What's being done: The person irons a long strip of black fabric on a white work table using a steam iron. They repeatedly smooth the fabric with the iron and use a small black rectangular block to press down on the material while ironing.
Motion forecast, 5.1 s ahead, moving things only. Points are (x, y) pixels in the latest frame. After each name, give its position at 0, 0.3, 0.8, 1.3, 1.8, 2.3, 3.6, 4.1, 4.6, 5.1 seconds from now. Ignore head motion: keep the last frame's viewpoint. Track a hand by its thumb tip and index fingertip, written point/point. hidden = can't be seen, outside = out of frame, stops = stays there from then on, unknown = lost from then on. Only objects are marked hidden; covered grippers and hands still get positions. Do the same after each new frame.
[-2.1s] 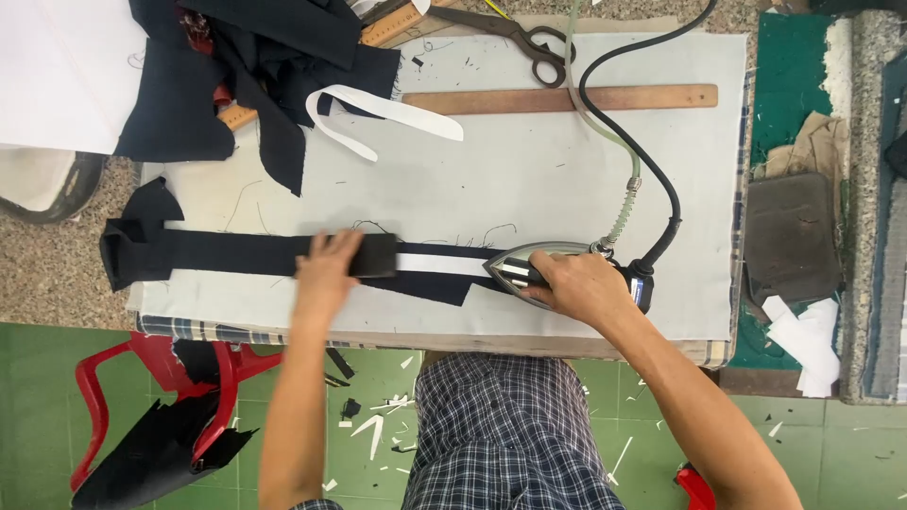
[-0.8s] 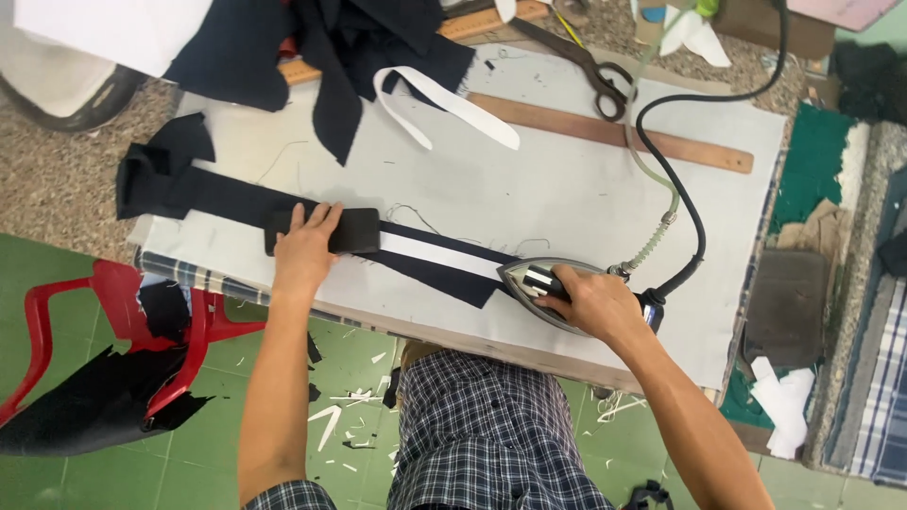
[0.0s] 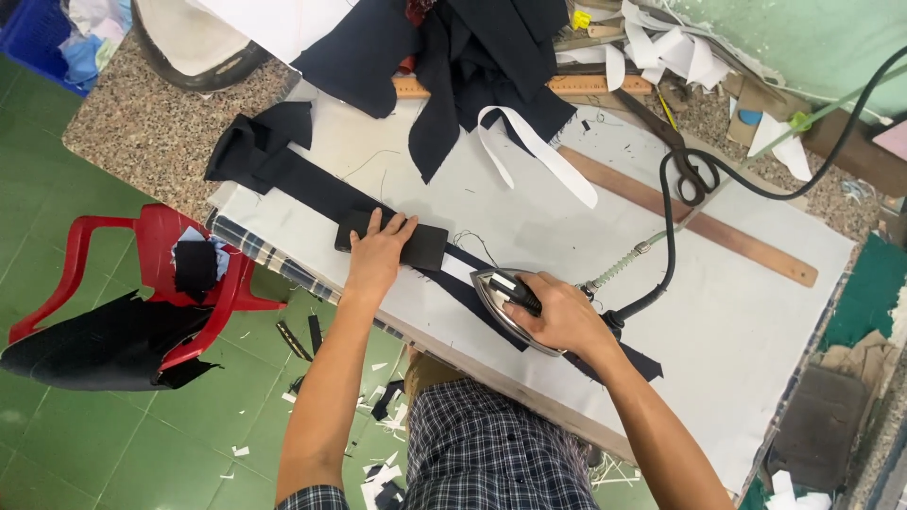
steam iron: (536, 312) (536, 307) (539, 307) (535, 305) (523, 291) (553, 318) (553, 326) (413, 260) (620, 360) (815, 460)
black rectangular block: (393, 239) (392, 239) (393, 238) (390, 236) (344, 201) (348, 204) (346, 203) (340, 201) (356, 205) (642, 377)
left hand: (392, 269)/(414, 222) (392, 269)/(414, 222) (393, 267)/(415, 221) (392, 265)/(412, 219) (376, 213)/(347, 186) (380, 224)/(344, 185) (368, 217)/(343, 189) (338, 209)/(336, 189) (373, 221)/(342, 189) (619, 398)/(658, 375)
right hand: (506, 309)/(516, 279) (512, 311)/(516, 282) (512, 308)/(516, 279) (508, 300)/(508, 270) (506, 303)/(528, 282) (519, 315)/(541, 294) (530, 330)/(547, 306) (396, 254)/(422, 238) (568, 345)/(584, 332) (781, 418)/(791, 423)

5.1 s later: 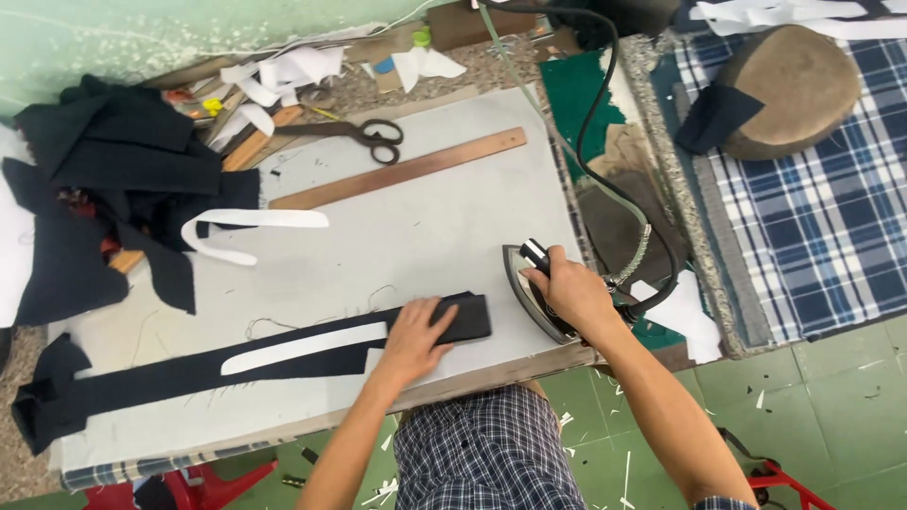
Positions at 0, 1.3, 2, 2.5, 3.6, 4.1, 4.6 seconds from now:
steam iron: (547, 292) (504, 249) (461, 255) (461, 255) (470, 253) (498, 253) (494, 255)
black rectangular block: (442, 322) (353, 233) stops
white interfacing strip: (241, 217) (241, 217) (244, 233) (275, 361) (332, 340) stops
left hand: (453, 346)/(459, 307) (377, 253)/(346, 231) (298, 226)/(290, 207) (289, 384)/(284, 386) (172, 356)/(174, 350) (379, 339)/(367, 330) (456, 354)/(432, 320)
right hand: (526, 274)/(552, 266) (547, 275)/(526, 243) (369, 356)/(375, 325) (316, 367)/(311, 357) (486, 276)/(487, 264) (493, 238)/(513, 215) (491, 234)/(509, 216)

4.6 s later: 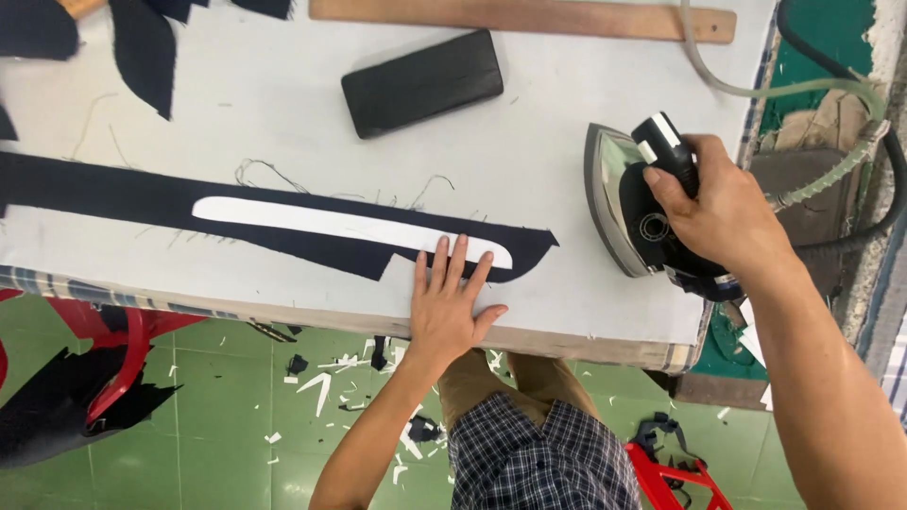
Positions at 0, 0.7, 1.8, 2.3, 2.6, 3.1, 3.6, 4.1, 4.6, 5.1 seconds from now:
steam iron: (655, 210) (600, 292) (586, 297) (575, 292) (577, 295) (576, 300) (555, 297) (460, 254) (467, 272) (459, 258)
left hand: (507, 305)/(491, 250) (513, 309)/(500, 254) (513, 306)/(499, 253) (502, 307)/(487, 251) (405, 277)/(379, 229) (381, 276)/(351, 231) (379, 273)/(344, 233) (384, 271)/(346, 232) (375, 273)/(339, 236) (318, 257)/(282, 232)
right hand: (654, 171)/(683, 153) (588, 327)/(609, 285) (571, 336)/(591, 287) (560, 328)/(586, 292) (563, 329)/(591, 300) (565, 329)/(593, 299) (552, 316)/(579, 284) (471, 284)/(482, 238) (555, 319)/(533, 275) (468, 285)/(476, 237)

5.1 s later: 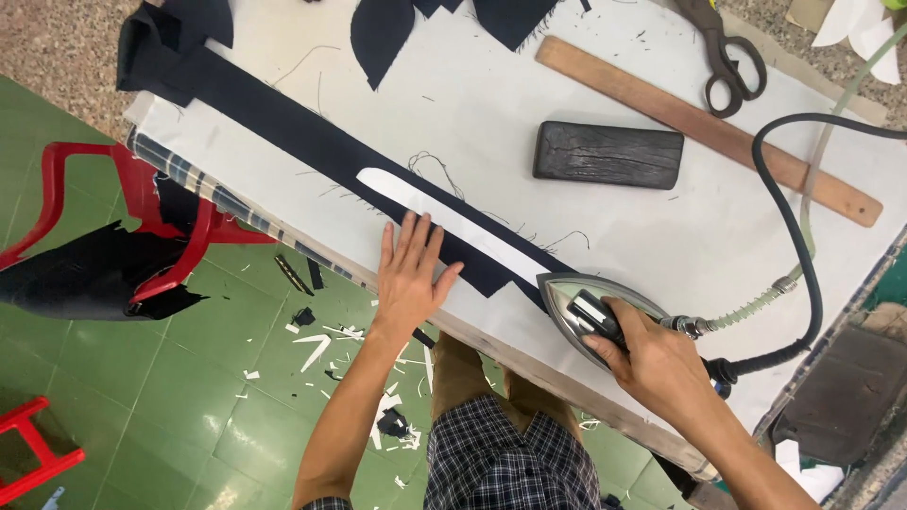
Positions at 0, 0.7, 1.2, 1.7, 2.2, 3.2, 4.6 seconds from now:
steam iron: (612, 323) (611, 323) (604, 322) (607, 319) (603, 317) (558, 281) (633, 336)
left hand: (463, 262)/(440, 228) (451, 162)/(457, 152) (552, 326)/(551, 339) (456, 264)/(449, 217) (453, 259)/(450, 217) (420, 246)/(402, 204) (420, 302)/(402, 276)
right hand: (590, 342)/(608, 303) (587, 349)/(604, 310) (582, 337)/(611, 311) (591, 346)/(605, 297) (585, 345)/(606, 302) (553, 319)/(566, 275) (622, 361)/(635, 328)

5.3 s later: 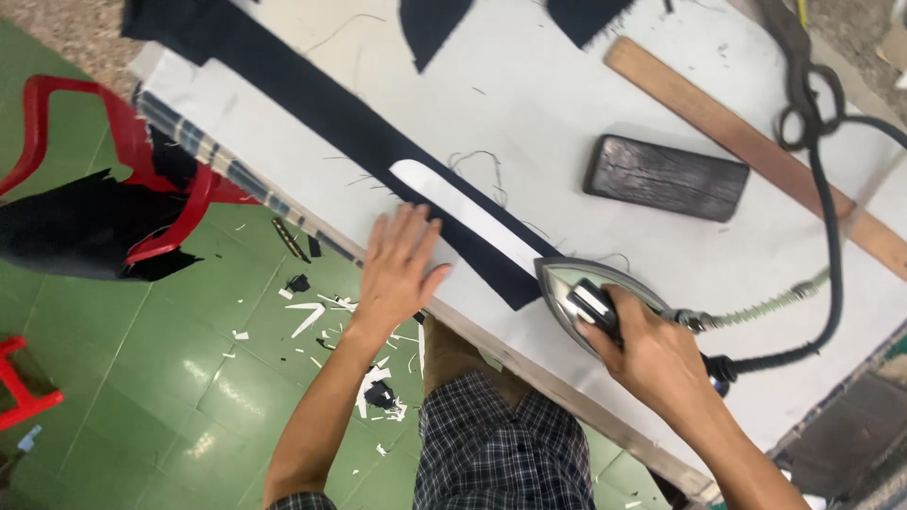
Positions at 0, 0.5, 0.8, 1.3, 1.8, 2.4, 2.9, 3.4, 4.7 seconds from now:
steam iron: (607, 312) (601, 312) (602, 309) (566, 273) (537, 256) (547, 262) (523, 240) (531, 243) (534, 264)
black rectangular block: (666, 177) (666, 177) (666, 177) (666, 177) (666, 177) (666, 177) (666, 177) (666, 177) (402, 307)
left hand: (453, 264)/(438, 221) (465, 249)/(461, 197) (466, 246)/(460, 196) (467, 243)/(459, 193) (396, 196)/(365, 155) (448, 239)/(446, 187) (448, 237)/(444, 186) (504, 153)/(504, 123) (410, 323)/(404, 284)
right hand: (587, 331)/(611, 289) (591, 337)/(613, 289) (584, 340)/(609, 292) (545, 303)/(572, 258) (529, 307)/(555, 263) (535, 287)/(548, 235) (499, 272)/(529, 223) (491, 248)/(520, 224) (487, 255)/(509, 228)

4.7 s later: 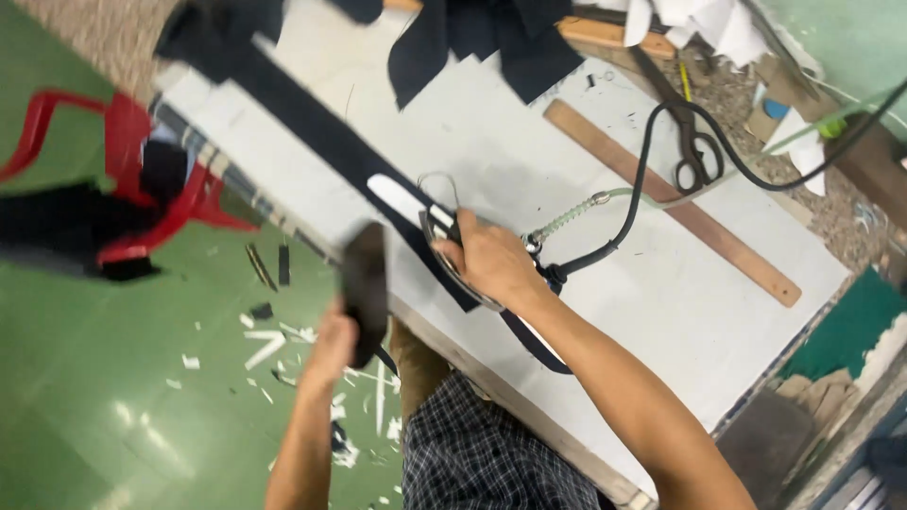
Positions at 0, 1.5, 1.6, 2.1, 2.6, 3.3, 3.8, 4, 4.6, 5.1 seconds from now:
steam iron: (479, 255) (494, 301) (492, 301) (478, 276) (461, 253) (473, 245) (433, 216) (422, 207) stops
black rectangular block: (364, 293) (574, 377) stops
left hand: (370, 305)/(369, 273) outside outside (481, 401)/(487, 390) (353, 249)/(349, 238) (381, 216)/(378, 173) (383, 213)/(379, 176) (380, 214)/(377, 178) stops
right hand: (440, 242)/(461, 226) (471, 278)/(491, 262) (470, 281)/(492, 259) (457, 262)/(485, 237) (453, 258)/(474, 224) (464, 267)/(482, 224) (427, 223)/(447, 197) (410, 219)/(437, 186) (416, 217)/(438, 184) (415, 215)/(442, 190)

